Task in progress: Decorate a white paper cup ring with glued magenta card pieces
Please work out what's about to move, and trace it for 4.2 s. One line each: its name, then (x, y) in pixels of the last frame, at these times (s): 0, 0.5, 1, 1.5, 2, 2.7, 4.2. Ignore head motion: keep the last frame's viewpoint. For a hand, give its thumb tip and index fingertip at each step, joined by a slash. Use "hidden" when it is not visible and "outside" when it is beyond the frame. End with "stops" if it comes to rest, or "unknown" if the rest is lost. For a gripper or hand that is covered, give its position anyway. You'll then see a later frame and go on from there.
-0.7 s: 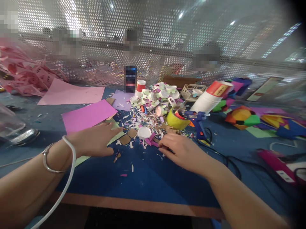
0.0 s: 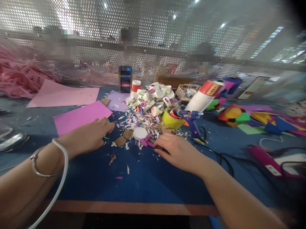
light green paper sheet: (93, 141) (97, 140) (125, 136) (125, 144) (130, 149) (130, 149) (139, 155)
left hand: (100, 138)/(110, 133) (107, 130)/(118, 127) (133, 152)/(140, 153) (140, 160)/(143, 161) (132, 166)/(137, 169) (136, 169)/(134, 173) (114, 169)/(117, 156)
right hand: (156, 149)/(159, 150) (157, 147)/(158, 149) (155, 147)/(149, 136) (155, 149)/(149, 148) (154, 152)/(150, 153) (157, 158)/(154, 162) (166, 175)/(167, 178)

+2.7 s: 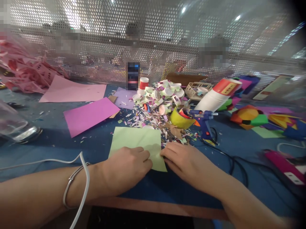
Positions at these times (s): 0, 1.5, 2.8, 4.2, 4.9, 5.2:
light green paper sheet: (137, 146) (147, 155) (146, 153) (145, 157) stops
left hand: (145, 167)/(142, 171) (122, 166)/(126, 154) (148, 176)/(145, 182) (128, 169)/(119, 174) (126, 167)/(117, 174) (125, 164)/(119, 171)
right hand: (166, 158)/(163, 161) (176, 175)/(176, 178) (161, 179)/(158, 185) (165, 173)/(171, 181) (166, 174)/(172, 181) (169, 172)/(171, 178)

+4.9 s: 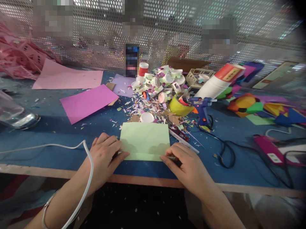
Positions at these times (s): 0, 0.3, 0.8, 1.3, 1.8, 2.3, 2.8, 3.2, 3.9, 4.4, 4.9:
left hand: (127, 150)/(119, 157) (126, 148)/(120, 154) (126, 145)/(120, 150) (123, 146)/(124, 144) (130, 156)/(147, 156) (136, 171)/(146, 164) (147, 178)/(150, 162) (148, 178)/(152, 157) (126, 176)/(133, 156) (126, 162)/(134, 143) (135, 162)/(145, 163)
right hand: (164, 156)/(168, 162) (166, 154)/(168, 159) (164, 150)/(168, 154) (163, 149)/(167, 154) (163, 150)/(166, 152) (164, 151)/(164, 147) (161, 165)/(154, 156) (166, 169)/(160, 156) (168, 168)/(163, 156) (171, 166)/(168, 152) (171, 166)/(167, 155)

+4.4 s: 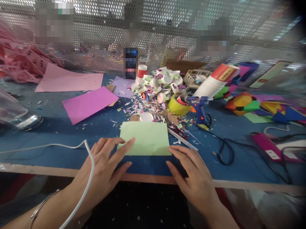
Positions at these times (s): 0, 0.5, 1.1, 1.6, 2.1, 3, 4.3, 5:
light green paper sheet: (144, 138) (146, 143) (148, 140) (161, 90) (146, 95) (141, 112) (146, 125) (134, 148)
left hand: (127, 159)/(134, 141) (135, 160)/(145, 161) (125, 151)/(129, 155) (130, 114)/(113, 95) (126, 102)/(115, 89) (131, 66)/(129, 56) (153, 116)/(150, 110) (166, 120)/(158, 117)
right hand: (170, 163)/(168, 150) (170, 164)/(166, 153) (177, 160)/(174, 160) (193, 124)/(194, 122) (166, 108)/(170, 101) (159, 118)/(161, 111) (165, 114)/(164, 109) (146, 133)/(150, 133)

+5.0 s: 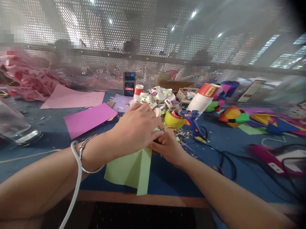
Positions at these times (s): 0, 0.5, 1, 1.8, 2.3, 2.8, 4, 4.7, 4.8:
light green paper sheet: (130, 162) (136, 156) (133, 135) (128, 156) (126, 157) (124, 150) (114, 163) (116, 159) (117, 152)
left hand: (160, 132)/(154, 130) (153, 121)/(146, 125) (140, 107)/(137, 111) (140, 130)/(138, 127) (139, 141)/(137, 146) (124, 128)/(118, 128) (121, 134)/(125, 124) (130, 162)/(132, 146) (123, 163)/(131, 145)
right hand: (142, 145)/(146, 146) (145, 139)/(152, 149) (143, 141)/(150, 157) (140, 155)/(155, 164) (142, 152)/(151, 160) (146, 147)/(158, 161) (169, 141)/(174, 143) (172, 142)/(175, 144) (172, 142)/(176, 145)

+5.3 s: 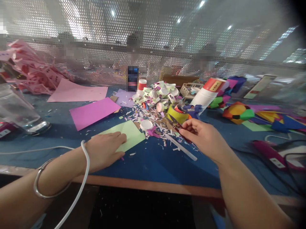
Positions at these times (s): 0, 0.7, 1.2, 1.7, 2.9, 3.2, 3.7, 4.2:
light green paper sheet: (122, 138) (124, 146) (125, 148) stops
dark-handled snips: (178, 126) (172, 154) (172, 159) (166, 167) (163, 169) (159, 167) (150, 165) (145, 163)
left hand: (123, 152)/(122, 149) (135, 161)/(132, 161) (138, 157)/(133, 162) (138, 156)/(133, 162) (138, 160)/(148, 152) (138, 163)/(152, 157) (138, 161)/(153, 154) (138, 160)/(152, 153)
right hand: (179, 131)/(182, 132) (179, 161)/(176, 155) (179, 165)/(175, 159) (176, 176)/(170, 170) (173, 178)/(167, 172) (175, 177)/(165, 172) (170, 176)/(160, 173) (168, 176)/(157, 172)

